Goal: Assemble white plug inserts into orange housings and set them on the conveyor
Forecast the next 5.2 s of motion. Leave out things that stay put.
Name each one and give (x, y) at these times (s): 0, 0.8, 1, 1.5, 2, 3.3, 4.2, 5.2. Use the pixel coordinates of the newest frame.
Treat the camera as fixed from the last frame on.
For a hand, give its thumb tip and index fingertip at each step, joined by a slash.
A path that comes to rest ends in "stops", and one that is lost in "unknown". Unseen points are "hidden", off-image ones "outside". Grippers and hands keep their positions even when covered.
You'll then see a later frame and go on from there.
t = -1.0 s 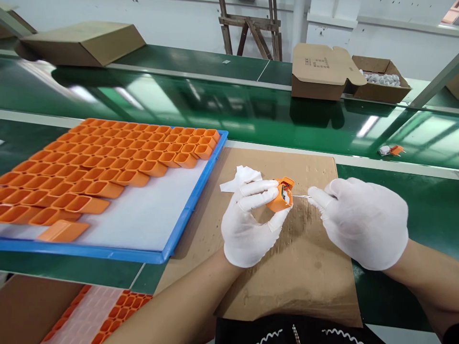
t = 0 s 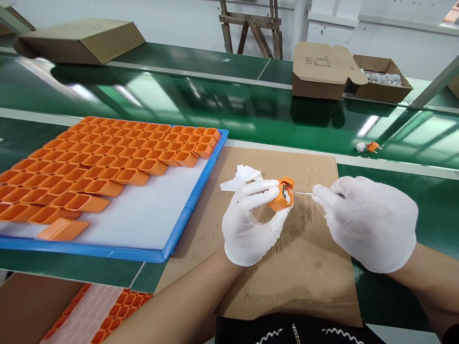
metal tweezers: (307, 194) (303, 195) (303, 192) (321, 192) (304, 195) (304, 209) (301, 209) (335, 163)
left hand: (286, 202)/(283, 200) (288, 204)/(284, 202) (289, 205)/(286, 200) (288, 202)/(277, 186) (283, 203)/(276, 193) (283, 207)/(283, 197) (287, 210)/(284, 198) (295, 210)/(285, 192)
right hand: (344, 201)/(339, 214) (341, 203)/(334, 215) (337, 198)/(334, 213) (320, 188)/(305, 189) (327, 187)/(315, 199) (337, 204)/(328, 211) (333, 211)/(322, 214) (327, 166)/(319, 161)

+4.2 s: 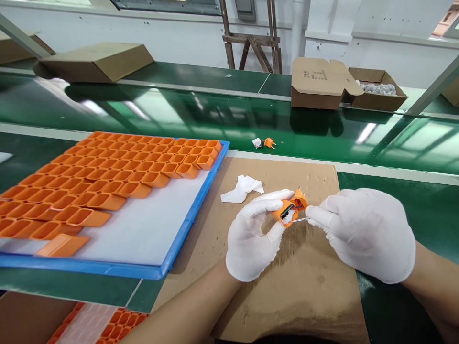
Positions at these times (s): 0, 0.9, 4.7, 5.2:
orange housing with plug insert fitted: (289, 211) (291, 209) (235, 146) (235, 146)
metal tweezers: (303, 220) (334, 174) hidden hidden
left hand: (288, 221)/(284, 211) (296, 222)/(286, 203) (311, 214)/(302, 219) unknown
right hand: (335, 222)/(324, 225) (327, 177)/(318, 172) unknown

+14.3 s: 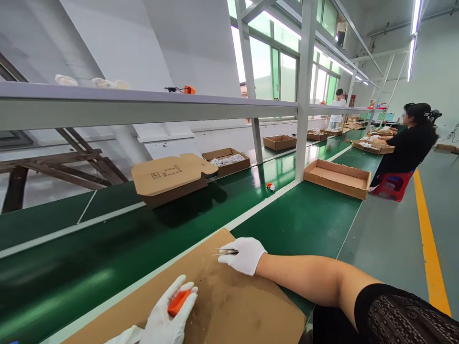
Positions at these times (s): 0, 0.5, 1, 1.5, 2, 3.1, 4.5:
metal tweezers: (227, 252) (250, 233) (239, 235) (226, 237) (226, 278) (233, 260) (233, 275)
empty orange housing: hidden (188, 296) (198, 292) (191, 297) (196, 304) (192, 315) (190, 305)
white plug insert with orange cap: (270, 187) (270, 187) (257, 195) (211, 245) (211, 287) (215, 278) (200, 284)
right hand: (218, 260)/(219, 256) (243, 239)/(245, 239) (256, 200)/(261, 196) (216, 245)/(218, 245) (208, 315)/(205, 285) (215, 289)/(212, 284) (207, 274)/(220, 287)

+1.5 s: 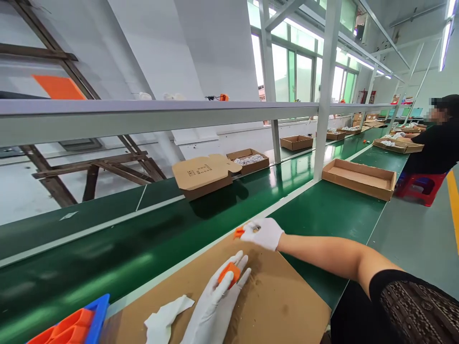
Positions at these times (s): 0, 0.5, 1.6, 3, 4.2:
metal tweezers: (252, 227) (255, 263) (263, 247) (267, 258) (270, 253)
empty orange housing: (229, 274) (234, 281) (233, 287) (231, 280) (235, 286)
white plug insert with orange cap: (242, 232) (246, 267) (252, 258) (243, 261) (244, 266)
left hand: (227, 271)/(234, 257) (229, 277)/(244, 255) (225, 285)/(240, 274) (242, 278)/(230, 270) (249, 282)/(242, 265)
right hand: (245, 234)/(245, 234) (242, 292)/(238, 266) (249, 270)/(246, 265) (246, 254)/(256, 267) (256, 262)/(243, 265)

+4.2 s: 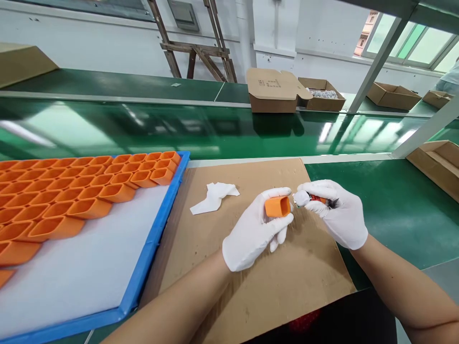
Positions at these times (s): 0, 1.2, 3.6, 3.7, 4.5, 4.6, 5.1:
metal tweezers: (331, 204) (332, 240) (332, 214) (334, 215) (332, 219) (333, 220) (354, 214)
empty orange housing: (278, 206) (282, 211) (292, 220) (293, 223) (283, 212) (293, 218) (280, 206)
white plug insert with orange cap: (306, 199) (301, 214) (305, 202) (306, 204) (307, 204) (305, 207) (318, 199)
left hand: (294, 214)/(288, 193) (279, 216)/(290, 199) (290, 224)/(297, 192) (290, 224)/(302, 194) (273, 219)/(312, 193) (276, 220)/(309, 193) (288, 214)/(283, 196)
right hand: (307, 201)/(299, 196) (302, 204)/(309, 229) (308, 206)/(301, 196) (308, 206)/(303, 195) (306, 211)/(301, 202) (304, 211)/(301, 202) (315, 206)/(316, 194)

